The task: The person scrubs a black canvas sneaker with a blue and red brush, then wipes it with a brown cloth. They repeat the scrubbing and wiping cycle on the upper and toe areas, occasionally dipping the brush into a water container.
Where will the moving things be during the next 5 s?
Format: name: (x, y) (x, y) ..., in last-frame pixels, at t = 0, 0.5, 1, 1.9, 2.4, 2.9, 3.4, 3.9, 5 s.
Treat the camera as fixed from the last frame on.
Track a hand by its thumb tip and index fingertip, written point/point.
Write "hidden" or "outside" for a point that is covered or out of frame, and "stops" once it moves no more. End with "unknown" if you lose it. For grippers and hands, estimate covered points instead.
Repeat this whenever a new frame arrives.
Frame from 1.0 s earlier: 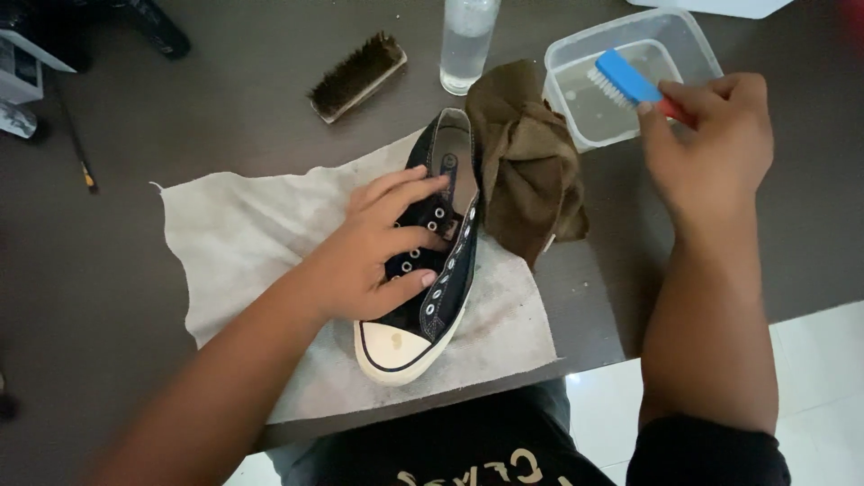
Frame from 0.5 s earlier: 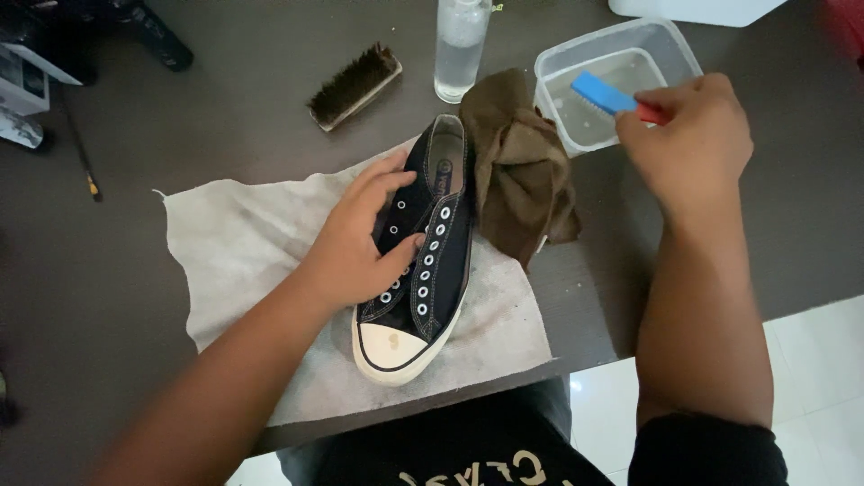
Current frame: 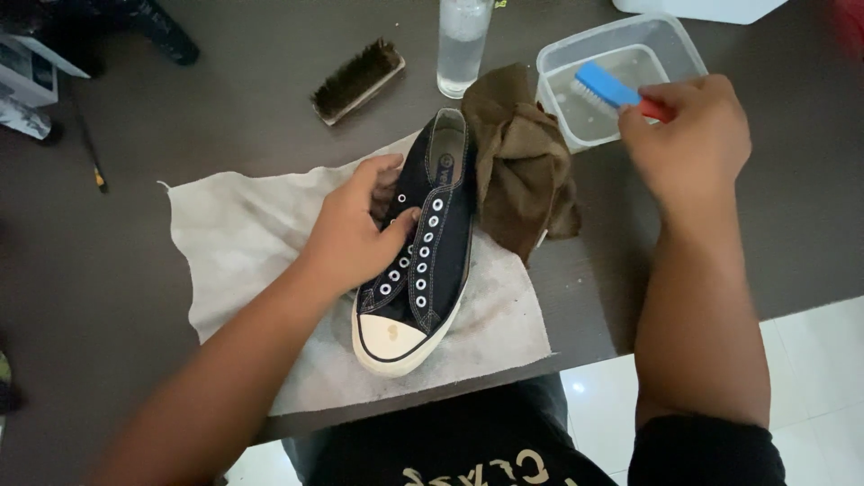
black canvas sneaker: (419, 247) (421, 247) (422, 244) (421, 248) (419, 247) (366, 188) (356, 213) (353, 220) (332, 191)
left hand: (413, 212)/(401, 161) (382, 185)/(397, 168) (437, 245)/(409, 167) (388, 219)/(448, 191) (367, 195)/(384, 188) (341, 182)/(314, 173) (297, 182)/(259, 211) (290, 193)/(247, 228) (243, 174)/(244, 188)

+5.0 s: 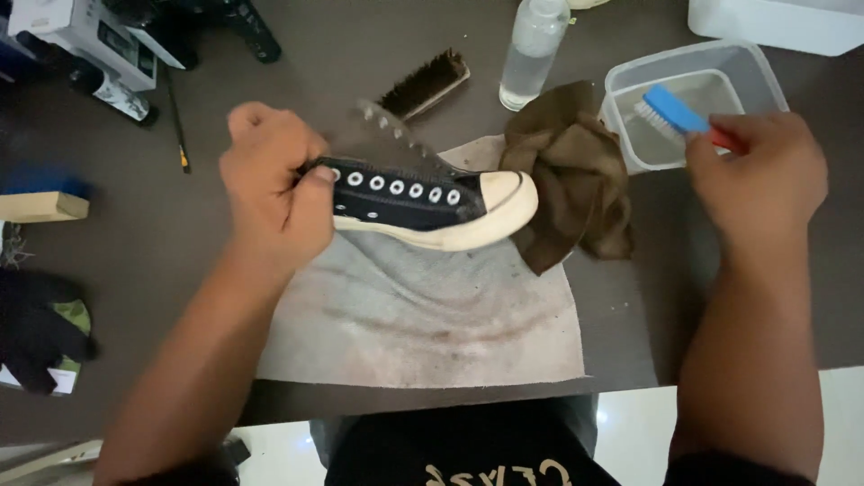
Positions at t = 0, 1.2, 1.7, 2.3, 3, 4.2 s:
black canvas sneaker: (394, 192) (410, 234) stops
blue and red brush: (690, 119) (688, 117) (713, 103) (697, 115) hidden (717, 101)
left hand: (318, 169)/(316, 182) (355, 176)/(345, 189) (385, 190)/(370, 185) (458, 211)/(389, 215) (454, 210)/(394, 202) (428, 245)/(438, 198)
right hand: (700, 139)/(719, 117) (698, 139)/(719, 116) (716, 130)/(736, 109) (705, 135)/(729, 110) (710, 132)/(734, 110) (716, 124)/(740, 106)

